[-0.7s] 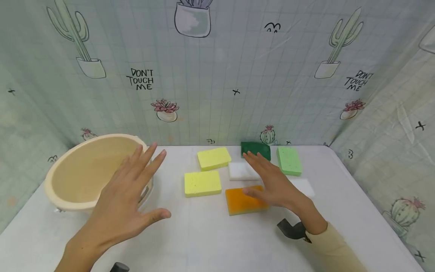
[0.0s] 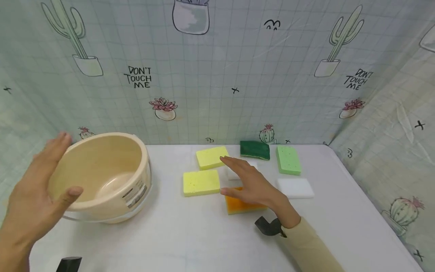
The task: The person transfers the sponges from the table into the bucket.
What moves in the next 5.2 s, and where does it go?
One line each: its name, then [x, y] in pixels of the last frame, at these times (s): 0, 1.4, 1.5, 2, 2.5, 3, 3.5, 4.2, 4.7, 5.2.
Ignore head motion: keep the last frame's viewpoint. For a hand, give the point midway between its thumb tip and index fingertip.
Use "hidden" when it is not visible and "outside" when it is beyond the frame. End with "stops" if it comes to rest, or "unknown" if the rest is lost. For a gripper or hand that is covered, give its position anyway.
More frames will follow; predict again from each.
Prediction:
yellow sponge: [201, 183] [201, 183] [201, 183] [201, 182] [202, 182] [203, 181] [204, 171] [195, 152] [180, 143] [156, 141]
left hand: [73, 161] [60, 165] [63, 166] stops
right hand: [220, 175] [208, 182] [208, 182] [210, 183] [211, 183] [212, 181] [214, 173] [206, 155] [192, 146] [170, 144]

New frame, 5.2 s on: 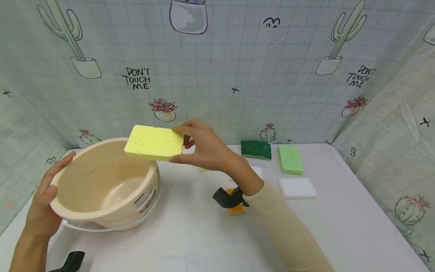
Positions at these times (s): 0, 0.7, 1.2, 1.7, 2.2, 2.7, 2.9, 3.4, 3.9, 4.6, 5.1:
yellow sponge: [155, 143] [116, 156] [107, 161] [104, 164] [103, 162] [119, 178] [126, 188] stops
right hand: [169, 146] [132, 156] [121, 161] [119, 163] [117, 161] [118, 157] [121, 155] [144, 152] [173, 151] [199, 151] [211, 153]

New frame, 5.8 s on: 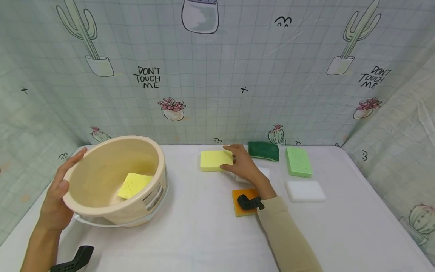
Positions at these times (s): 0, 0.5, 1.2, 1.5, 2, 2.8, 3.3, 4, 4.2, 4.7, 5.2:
yellow sponge: [216, 160] [216, 159] [216, 161] [215, 161] [213, 160] [208, 149] [202, 141] [187, 130] [179, 130] [154, 142] [131, 153]
right hand: [221, 157] [222, 160] [224, 163] [224, 163] [223, 162] [219, 152] [214, 144] [202, 135] [194, 135] [171, 143] [149, 151]

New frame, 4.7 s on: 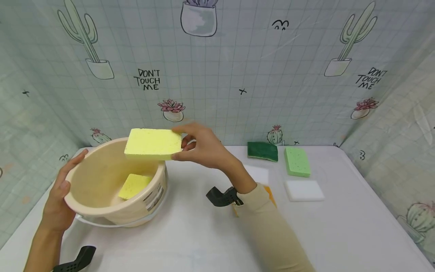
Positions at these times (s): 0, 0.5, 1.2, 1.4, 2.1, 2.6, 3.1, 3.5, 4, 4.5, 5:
yellow sponge: [154, 144] [133, 154] [111, 173] [106, 176] [108, 181] [126, 188] stops
right hand: [171, 144] [149, 153] [128, 166] [124, 170] [121, 174] [122, 172] [140, 160] [166, 156] [194, 154] [216, 165] [235, 179]

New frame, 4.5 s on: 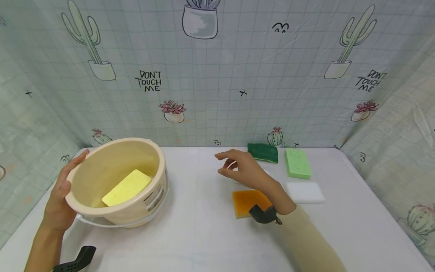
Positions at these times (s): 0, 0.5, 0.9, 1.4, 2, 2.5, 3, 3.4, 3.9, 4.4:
orange sponge: [252, 202] [252, 202] [252, 202] [252, 202] [253, 202] [250, 202] [247, 202] [247, 204] [247, 194] [234, 179]
right hand: [216, 166] [235, 180] [245, 190] [258, 194] [264, 199] [259, 204] [260, 205] [260, 205] [262, 196] [251, 181]

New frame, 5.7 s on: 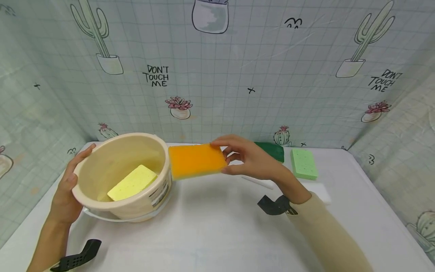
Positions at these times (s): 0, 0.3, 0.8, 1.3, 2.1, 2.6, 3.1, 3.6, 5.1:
orange sponge: [197, 161] [186, 159] [153, 159] [128, 168] [114, 173] [112, 173] [116, 173] [130, 181] [130, 181]
right hand: [215, 159] [203, 156] [172, 153] [148, 157] [133, 159] [128, 159] [130, 158] [134, 153] [241, 153]

